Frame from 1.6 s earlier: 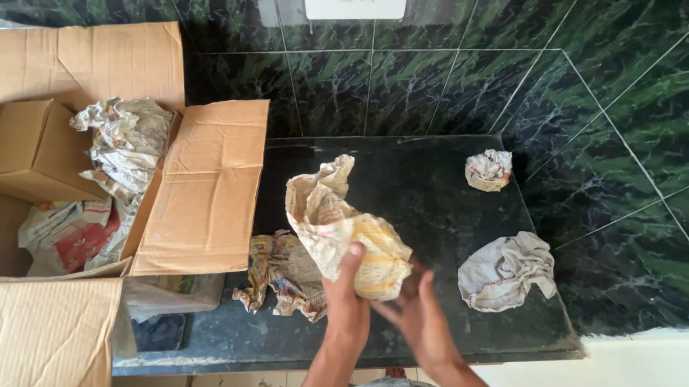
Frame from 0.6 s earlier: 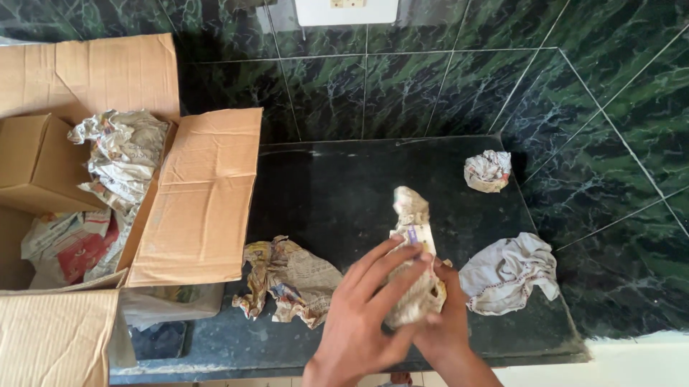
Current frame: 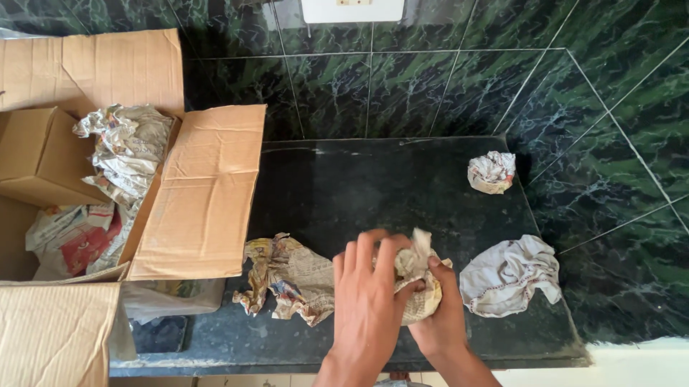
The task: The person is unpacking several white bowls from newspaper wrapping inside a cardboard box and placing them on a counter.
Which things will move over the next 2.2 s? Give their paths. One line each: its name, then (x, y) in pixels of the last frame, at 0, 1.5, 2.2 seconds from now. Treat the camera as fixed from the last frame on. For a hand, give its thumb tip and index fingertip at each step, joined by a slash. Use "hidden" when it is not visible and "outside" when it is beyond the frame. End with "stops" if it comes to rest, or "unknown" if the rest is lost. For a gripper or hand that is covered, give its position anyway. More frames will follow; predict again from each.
left hand: (410, 288)/(407, 246) (383, 284)/(377, 256) (382, 282)/(377, 245)
right hand: (430, 271)/(414, 260) (422, 272)/(401, 264) (415, 276)/(409, 256)

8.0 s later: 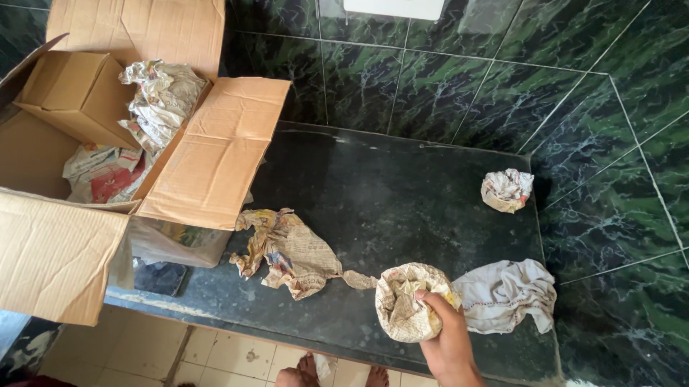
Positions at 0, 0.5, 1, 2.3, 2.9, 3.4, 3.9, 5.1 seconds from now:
newspaper-wrapped bowl: (415, 302) (415, 303) (414, 302) (399, 296) (372, 272) (348, 261) (353, 261) (277, 300)
right hand: (423, 293)/(417, 280) (423, 295)/(417, 281) (423, 295)/(416, 280) (408, 289)/(403, 276) (384, 262)/(380, 247) (356, 252)/(368, 227) (378, 255)/(382, 229) (308, 277)/(308, 251)

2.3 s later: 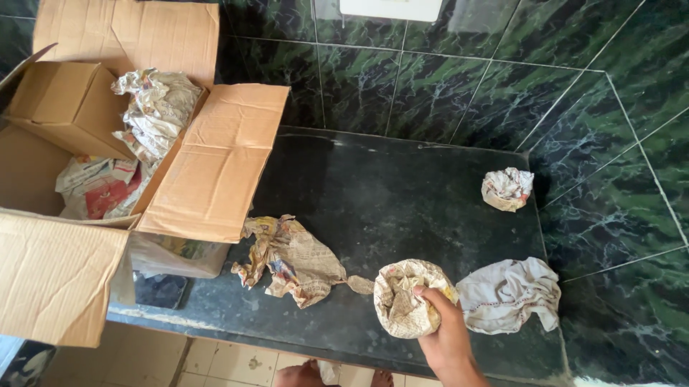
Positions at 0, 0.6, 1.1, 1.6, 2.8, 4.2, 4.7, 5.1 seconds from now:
newspaper-wrapped bowl: (412, 298) (385, 275) (360, 264) (364, 264) (288, 306) (327, 270) (352, 258) (351, 256)
crumpled newspaper sheet with colored print: (292, 261) (292, 261) (292, 261) (292, 261) (290, 250) (418, 260) (429, 258) (418, 264)
right hand: (421, 290)/(415, 277) (396, 264)/(392, 249) (369, 255)/(379, 229) (391, 257)/(393, 231) (317, 281)/(316, 254) (439, 244)/(411, 231) (436, 271)/(428, 246) (401, 261)/(406, 242)

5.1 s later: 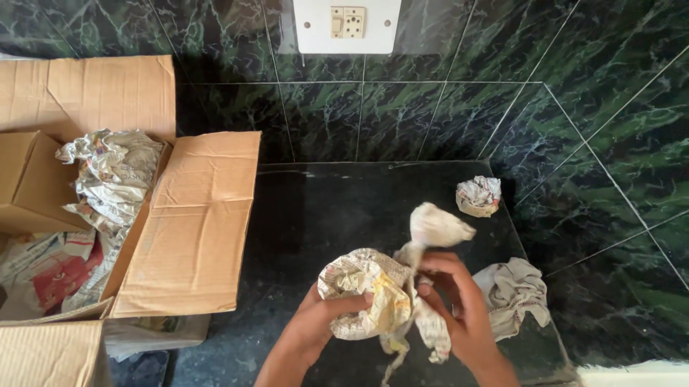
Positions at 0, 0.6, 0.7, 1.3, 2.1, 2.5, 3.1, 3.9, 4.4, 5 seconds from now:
newspaper-wrapped bowl: (365, 293) (378, 294) (382, 295) (403, 299) (436, 245) (431, 265) (419, 301) (393, 295) (415, 299) (419, 299)
crumpled newspaper sheet with colored print: (428, 285) (407, 298) (400, 299) (410, 310) (405, 252) (404, 260) (413, 283) (383, 284) (408, 293) (421, 297)
left hand: (369, 298)/(367, 273) (381, 300)/(381, 267) (388, 303)/(387, 271) (413, 317)/(414, 284) (432, 381)/(444, 345) (407, 263)/(395, 236) (404, 282)/(402, 253) (382, 289)/(373, 258) (401, 285)/(405, 268) (419, 308)/(411, 250)
right hand: (419, 290)/(421, 270) (420, 331)/(414, 262) (406, 344)/(409, 261) (389, 351)/(394, 288) (450, 244)/(456, 221) (448, 271)/(458, 253) (400, 331)/(424, 294) (430, 318)/(431, 268) (432, 306)/(431, 284) (426, 299)/(434, 274)

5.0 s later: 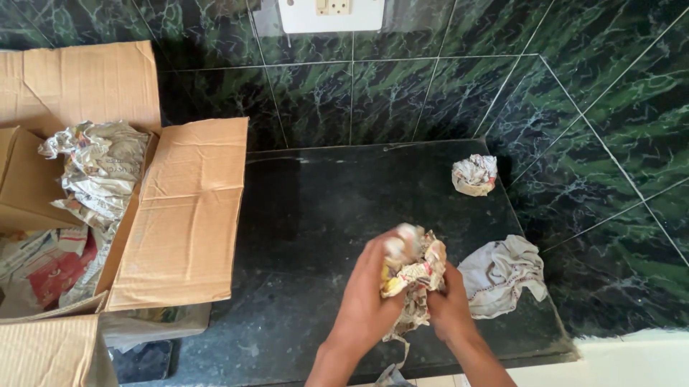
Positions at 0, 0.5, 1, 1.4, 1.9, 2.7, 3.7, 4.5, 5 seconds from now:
newspaper-wrapped bowl: (412, 282) (422, 283) (408, 289) (389, 282) (381, 282) (393, 278) (394, 300) (420, 272) (415, 274)
crumpled newspaper sheet with colored print: (412, 279) (427, 287) (407, 287) (389, 282) (380, 281) (393, 277) (394, 300) (420, 272) (417, 274)
left hand: (410, 290)/(400, 234) (422, 288)/(435, 253) (391, 287)/(383, 260) (370, 274)/(372, 257) (371, 278)/(359, 253) (387, 279)/(369, 254) (376, 286)/(375, 253) (367, 280)/(360, 242) (445, 300)/(408, 229)
right hand: (420, 282)/(428, 257) (438, 276)/(430, 257) (412, 292)/(417, 260) (437, 293)/(408, 251) (390, 300)/(385, 281) (411, 284)/(406, 268) (384, 299)/(374, 259) (434, 260)/(427, 235) (432, 260)/(419, 243)

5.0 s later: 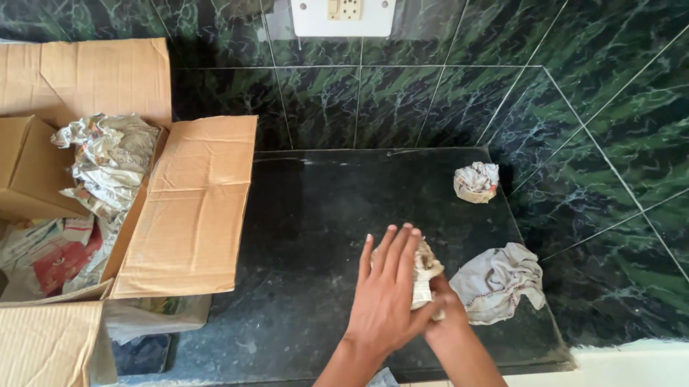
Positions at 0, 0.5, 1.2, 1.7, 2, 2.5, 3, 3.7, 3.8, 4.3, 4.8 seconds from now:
newspaper-wrapped bowl: (416, 275) (421, 264) (408, 278) (394, 282) (388, 289) (390, 292) (391, 289) (401, 272) (396, 268) (404, 273) (416, 265)
crumpled newspaper sheet with colored print: (418, 275) (422, 262) (408, 278) (394, 282) (388, 289) (390, 292) (391, 289) (403, 272) (398, 267) (406, 271) (417, 264)
left hand: (446, 301)/(411, 230) (436, 267)/(422, 227) (404, 263)/(382, 244) (382, 263)/(382, 255) (378, 268)/(374, 261) (379, 273)/(366, 259) (380, 271)/(367, 257) (423, 315)/(391, 239) (412, 291)/(394, 241) (409, 276)/(387, 236) (403, 253)/(376, 230)
right hand: (432, 262)/(420, 246) (425, 264)/(429, 242) (422, 278)/(423, 250) (437, 259)/(411, 248) (407, 267)/(410, 252) (398, 269)/(387, 246) (393, 269)/(385, 254) (409, 263)/(403, 242) (406, 275)/(406, 243) (412, 268)/(409, 245) (428, 260)/(424, 241)

